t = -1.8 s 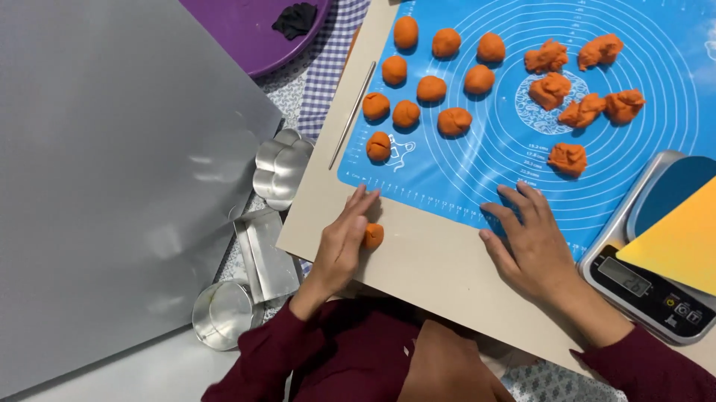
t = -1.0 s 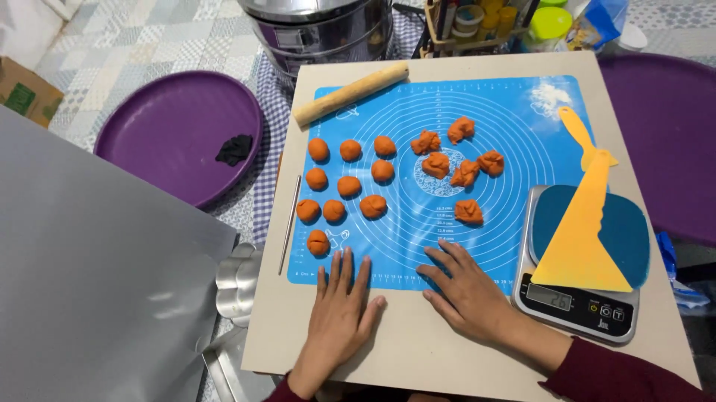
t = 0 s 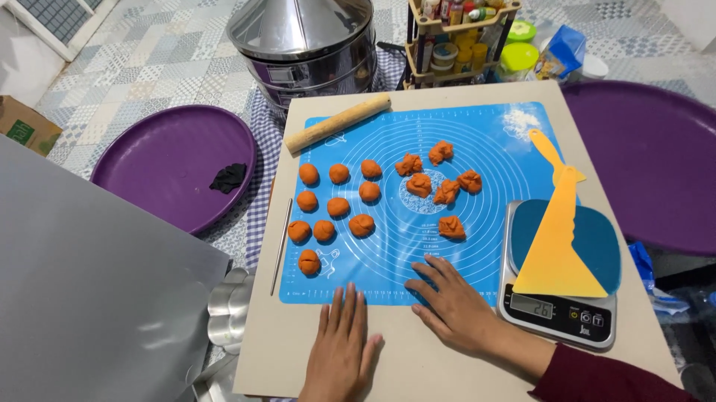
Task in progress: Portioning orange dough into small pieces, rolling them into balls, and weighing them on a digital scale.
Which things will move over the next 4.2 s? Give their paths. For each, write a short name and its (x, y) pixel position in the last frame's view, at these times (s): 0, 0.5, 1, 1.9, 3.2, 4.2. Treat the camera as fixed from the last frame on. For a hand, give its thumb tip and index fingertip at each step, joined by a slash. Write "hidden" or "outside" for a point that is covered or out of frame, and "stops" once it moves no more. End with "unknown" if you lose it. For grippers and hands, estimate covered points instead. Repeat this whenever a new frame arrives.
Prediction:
left hand: (380, 335)/(362, 292) (391, 326)/(383, 282) (376, 383)/(366, 345) (384, 377)/(372, 329) (393, 346)/(366, 299) (348, 369)/(347, 348)

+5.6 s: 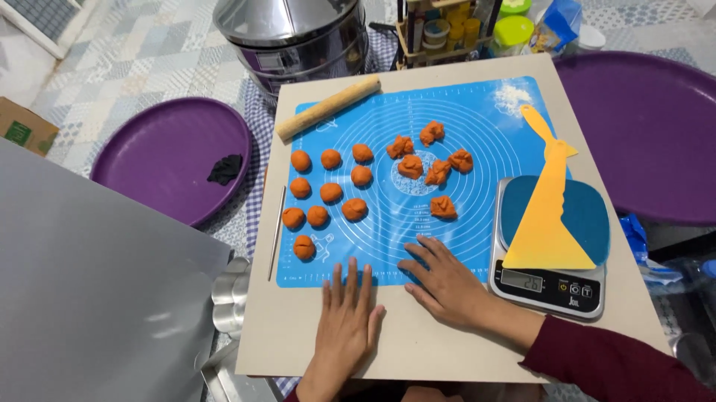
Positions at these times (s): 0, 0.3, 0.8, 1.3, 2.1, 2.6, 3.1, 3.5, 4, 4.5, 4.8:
left hand: (381, 307)/(368, 267) (379, 333)/(370, 336) (373, 311)/(367, 316) (391, 314)/(384, 272) (375, 290)/(354, 249) (376, 364)/(359, 322) (363, 330)/(353, 299) (347, 321)/(336, 353) (343, 331)/(352, 306) (372, 299)/(366, 265) (366, 344)/(363, 319)

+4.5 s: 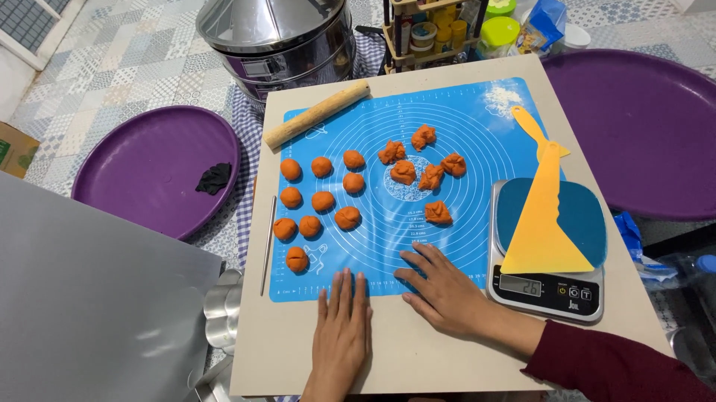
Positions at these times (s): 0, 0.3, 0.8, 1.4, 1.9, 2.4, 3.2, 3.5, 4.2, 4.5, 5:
orange dough ball: hidden hidden hidden hidden (393, 270) (408, 281) (456, 295) (441, 301) (437, 293) (436, 290) (434, 285)
left hand: (369, 310)/(362, 276) (365, 357)/(361, 332) (366, 322)/(351, 283) (346, 343)/(336, 377) (399, 268)/(409, 252) (415, 287)/(415, 258) (420, 290)/(425, 276) (428, 302)/(421, 263) (425, 302)/(418, 303) (418, 305)/(413, 270) (418, 298)/(424, 266)
right hand: (403, 297)/(394, 276) (403, 298)/(394, 277) (403, 298)/(394, 277) (403, 298)/(394, 278) (405, 299)/(397, 276) (414, 292)/(409, 266) (448, 253)/(456, 299) (434, 263)/(419, 276) (423, 242)/(377, 255) (409, 261)/(380, 271) (420, 237)/(429, 276)

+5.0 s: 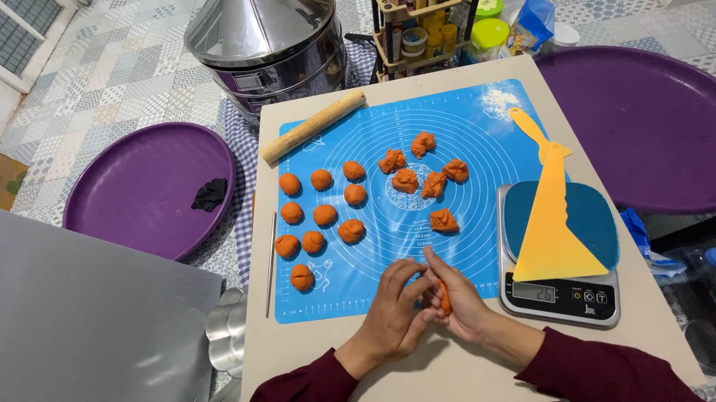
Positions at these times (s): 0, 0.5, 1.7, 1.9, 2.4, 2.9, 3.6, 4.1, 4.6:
orange dough ball: (444, 297) (438, 290) (438, 297) (433, 291) (442, 305) (381, 283) (337, 255) (331, 269) (334, 258)
orange dough piece: (444, 221) (444, 221) (444, 221) (444, 221) (444, 221) (444, 221) (444, 221) (433, 239) (434, 248)
left hand: (430, 314)/(434, 279) (446, 313)/(434, 268) (451, 310)/(434, 292) (434, 303)/(437, 305) (446, 308)/(444, 288) (412, 273)/(411, 279) (324, 257)/(327, 239) (331, 281)/(327, 266) (338, 274)/(340, 245)
right hand: (426, 248)/(438, 288) (437, 247)/(409, 245) (431, 252)/(418, 276) (427, 257)/(425, 286) (429, 248)/(403, 278) (416, 261)/(384, 290) (422, 245)/(421, 212) (422, 254)/(417, 226) (418, 255)/(414, 238)

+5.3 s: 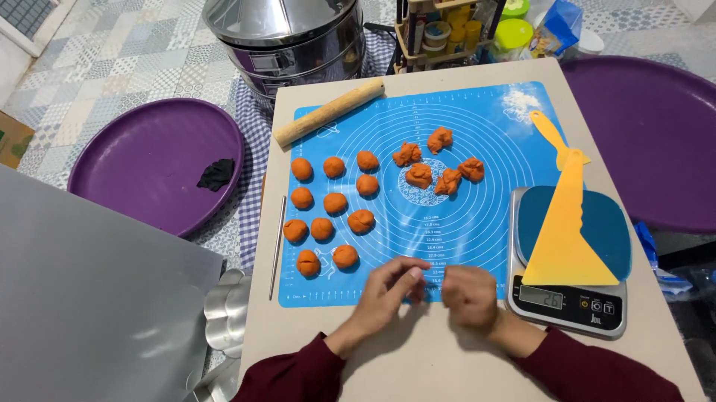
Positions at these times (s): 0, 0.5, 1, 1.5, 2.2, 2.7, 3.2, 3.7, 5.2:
orange dough piece: hidden hidden (421, 299) (475, 286) (458, 259) (481, 274) (453, 241) (483, 277) (471, 256)
left hand: (418, 271)/(430, 267) (406, 269)/(418, 283) (411, 268)/(431, 268) (398, 252)/(440, 263) (397, 254)/(436, 272) (395, 255)/(433, 273) (398, 256)/(434, 276) (397, 255)/(433, 275) (407, 264)/(436, 274)
right hand: (448, 282)/(455, 307) (402, 352)/(384, 293) (390, 314)/(393, 261) (456, 270)/(454, 294) (450, 238)/(447, 247) (469, 221)/(484, 273) (457, 229)/(448, 226) (470, 222)/(493, 270) (473, 218)/(464, 246)

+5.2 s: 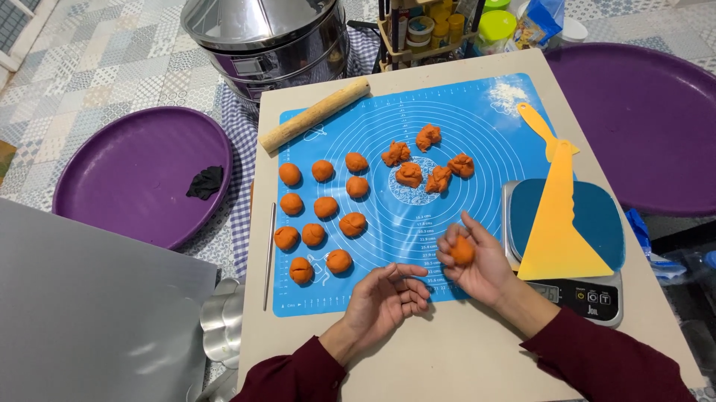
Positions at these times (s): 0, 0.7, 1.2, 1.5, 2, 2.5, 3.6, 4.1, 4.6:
orange dough piece: (462, 251) (464, 241) (442, 233) (464, 249) (483, 257) (447, 238) (450, 243) (466, 248) (476, 258)
right hand: (462, 213)/(454, 242) (470, 209)/(453, 227) (451, 225)/(430, 210) (466, 215)/(457, 242) (475, 205)/(485, 255) (451, 217)/(436, 221) (449, 222)/(432, 223) (469, 211)/(457, 236) (466, 210)/(467, 254)

